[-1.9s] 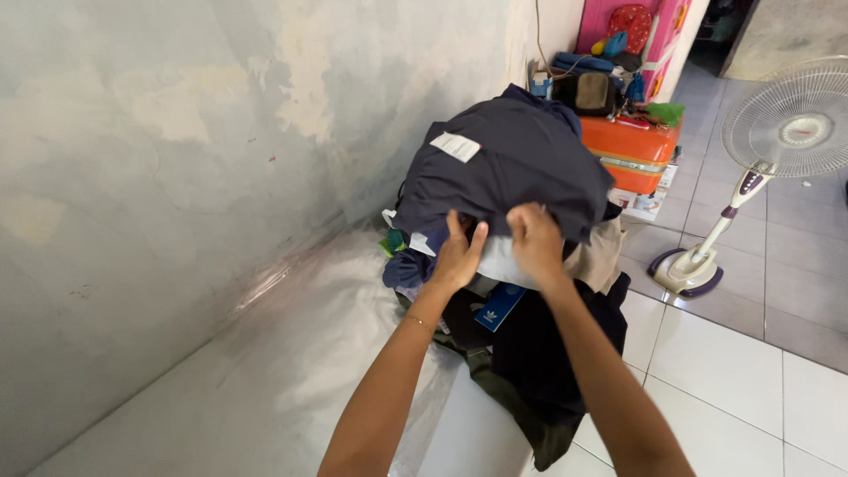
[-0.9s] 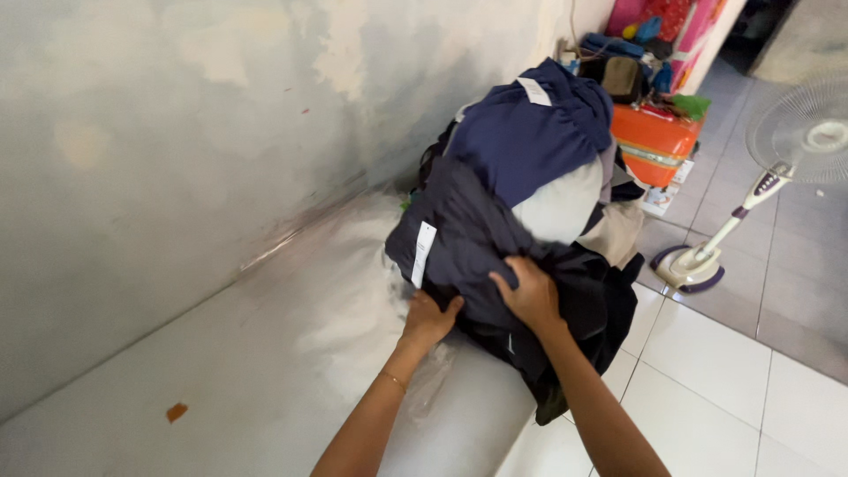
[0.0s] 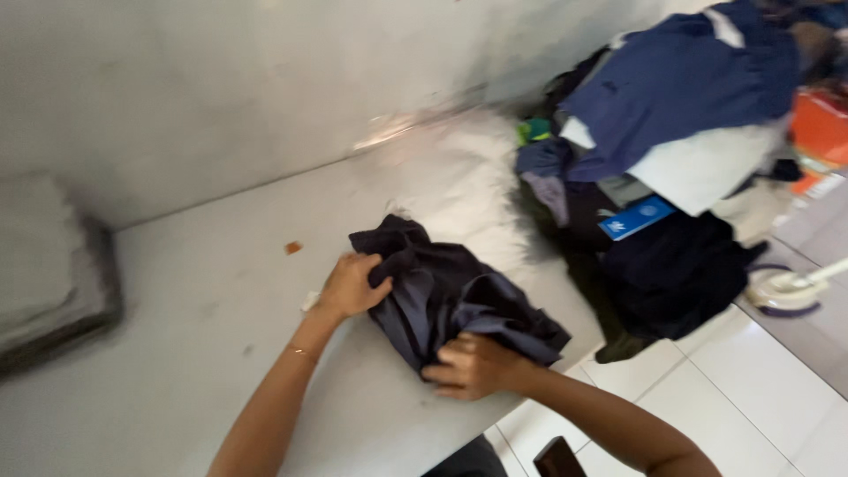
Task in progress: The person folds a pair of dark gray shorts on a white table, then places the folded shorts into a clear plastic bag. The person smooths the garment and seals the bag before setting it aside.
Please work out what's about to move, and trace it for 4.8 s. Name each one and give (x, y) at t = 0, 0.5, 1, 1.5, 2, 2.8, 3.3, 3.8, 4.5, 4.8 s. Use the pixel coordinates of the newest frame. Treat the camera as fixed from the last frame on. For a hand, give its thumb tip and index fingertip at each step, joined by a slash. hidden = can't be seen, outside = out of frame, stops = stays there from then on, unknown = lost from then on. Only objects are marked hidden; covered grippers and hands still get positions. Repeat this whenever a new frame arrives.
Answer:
dark gray shorts: (450, 294) (362, 342) (351, 381) (368, 384) (361, 383) (314, 373) (324, 374) (320, 366) (323, 342) (318, 340)
left hand: (390, 279)/(375, 279) (265, 404)/(268, 382) outside/(159, 473) (234, 344)/(235, 342) (254, 346)/(248, 362) (177, 367)/(180, 367) (156, 344)/(169, 359) (164, 332)/(172, 334) (187, 343)/(175, 323) (183, 343)/(145, 329)
right hand: (436, 393)/(427, 374) (475, 385)/(453, 326) (409, 289)/(401, 286) (453, 343)/(428, 331) (429, 297)/(438, 286) (406, 300)/(404, 306) (390, 259)/(404, 246) (387, 262)/(399, 248) (390, 251)/(392, 239) (379, 262)/(392, 232)

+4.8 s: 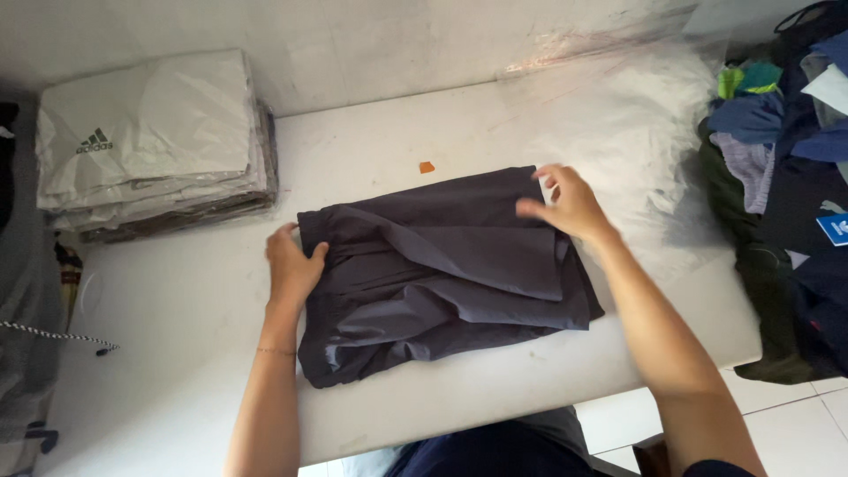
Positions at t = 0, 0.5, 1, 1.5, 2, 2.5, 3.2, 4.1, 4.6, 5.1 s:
left hand: (323, 244)/(294, 223) (327, 251)/(312, 245) (290, 236)/(315, 245) (314, 267)/(316, 257) (313, 259)/(312, 250) (305, 205)/(305, 232) (308, 210)/(306, 209) (339, 354)/(328, 343) (326, 354)/(295, 320) (418, 372)/(419, 345)
right hand: (517, 208)/(536, 178) (554, 234)/(523, 240) (529, 232)/(548, 230) (545, 222)/(560, 222) (536, 244)/(557, 238) (515, 180)/(537, 182) (532, 166)/(544, 162) (587, 304)/(597, 293) (592, 310)/(596, 298) (514, 328)/(497, 303)

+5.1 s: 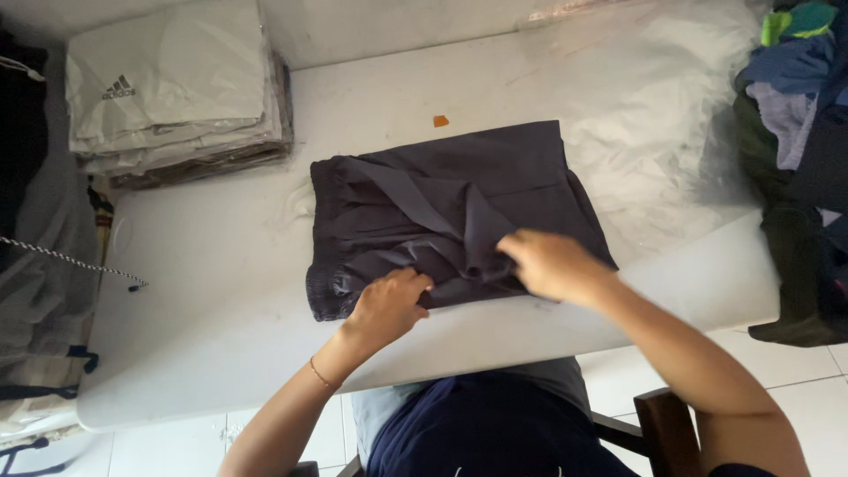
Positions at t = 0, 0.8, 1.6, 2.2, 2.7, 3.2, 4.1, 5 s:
left hand: (424, 316)/(425, 290) (482, 319)/(488, 299) (499, 309)/(494, 304) (558, 301)/(557, 303) (359, 192)/(334, 177) (317, 170)/(316, 173) (320, 162)/(308, 160) (342, 205)/(311, 186)
right hand: (519, 274)/(504, 250) (541, 197)/(549, 177) (524, 189)/(528, 176) (533, 139)/(538, 135) (543, 224)/(544, 219) (560, 132)/(580, 109) (549, 141)/(556, 129) (550, 159)/(579, 131)

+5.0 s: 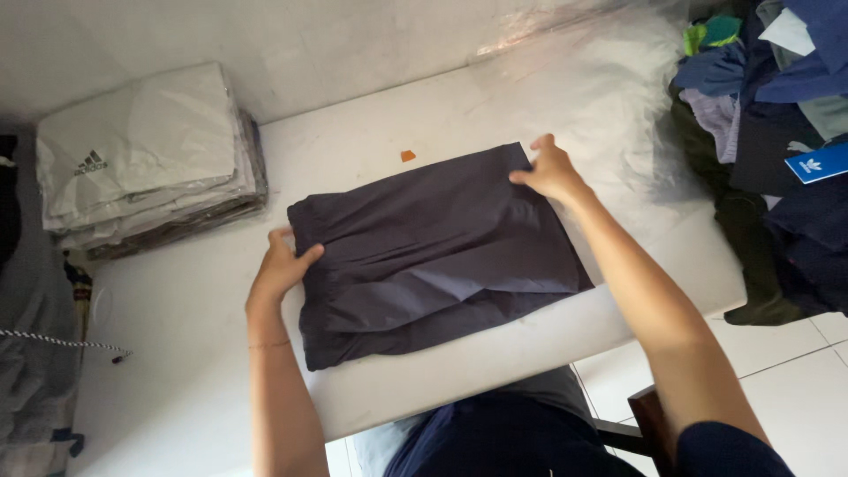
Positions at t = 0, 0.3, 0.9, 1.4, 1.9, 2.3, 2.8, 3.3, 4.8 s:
left hand: (321, 246)/(289, 232) (311, 273)/(285, 238) (321, 349)/(325, 274) (309, 315)/(311, 326) (437, 328)/(397, 266) (360, 202)/(343, 189) (346, 186)/(343, 185) (392, 232)/(375, 198) (342, 351)/(306, 323)
right hand: (512, 178)/(535, 150) (540, 203)/(557, 177) (579, 277)/(563, 262) (581, 256)/(568, 242) (477, 230)/(488, 197) (406, 250)/(404, 213) (467, 179)/(485, 153) (461, 186)/(480, 157) (495, 275)/(483, 230)

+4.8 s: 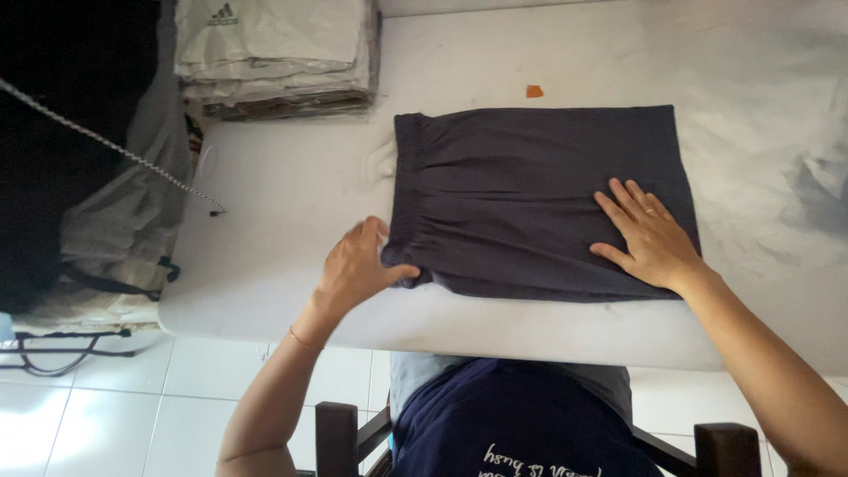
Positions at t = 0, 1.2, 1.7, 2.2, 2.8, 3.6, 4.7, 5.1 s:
dark gray shorts: (543, 205) (541, 205) (526, 212) (523, 213) (526, 209) (531, 211) (545, 213) (544, 204)
left hand: (412, 274)/(386, 236) (450, 274)/(453, 243) (428, 296)/(440, 285) (415, 275)/(437, 272) (402, 272)/(425, 262) (498, 306)/(526, 282) (535, 126)/(519, 117) (526, 114)/(510, 119)
right hand: (591, 249)/(595, 197) (565, 271)/(563, 214) (606, 263)/(607, 214) (650, 329)/(632, 249) (694, 292)/(676, 283) (626, 175)/(620, 166) (533, 318)/(535, 291) (569, 281)/(568, 283)

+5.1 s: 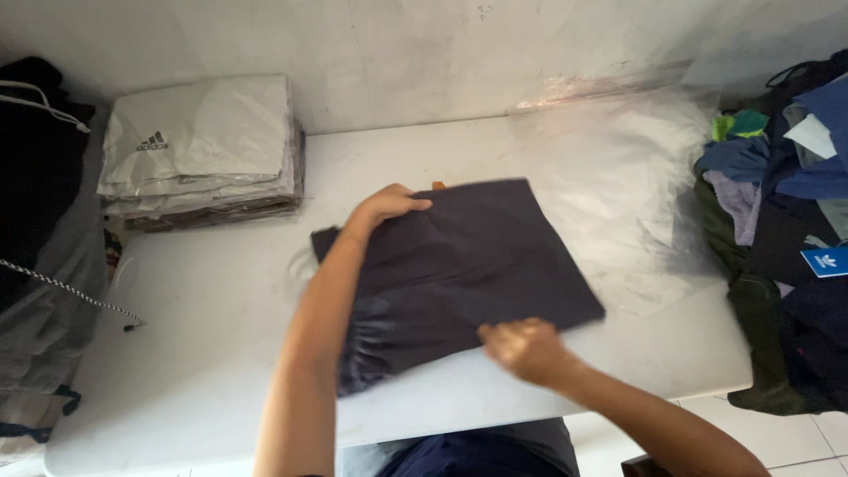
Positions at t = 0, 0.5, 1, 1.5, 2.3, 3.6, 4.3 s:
dark gray shorts: (457, 276) (465, 307) (461, 293) (446, 189) (448, 305) stops
left hand: (432, 205)/(421, 209) (391, 288)/(370, 248) (356, 272)/(354, 253) (319, 248)/(318, 257) (377, 281)/(368, 269) (507, 300)/(510, 269) (503, 305)/(508, 268)
right hand: (487, 339)/(487, 341) (559, 283)/(548, 275) (574, 266)/(573, 254) (582, 222)/(584, 217) (513, 265)/(528, 266) (568, 366)/(572, 366) (477, 367)/(470, 326)

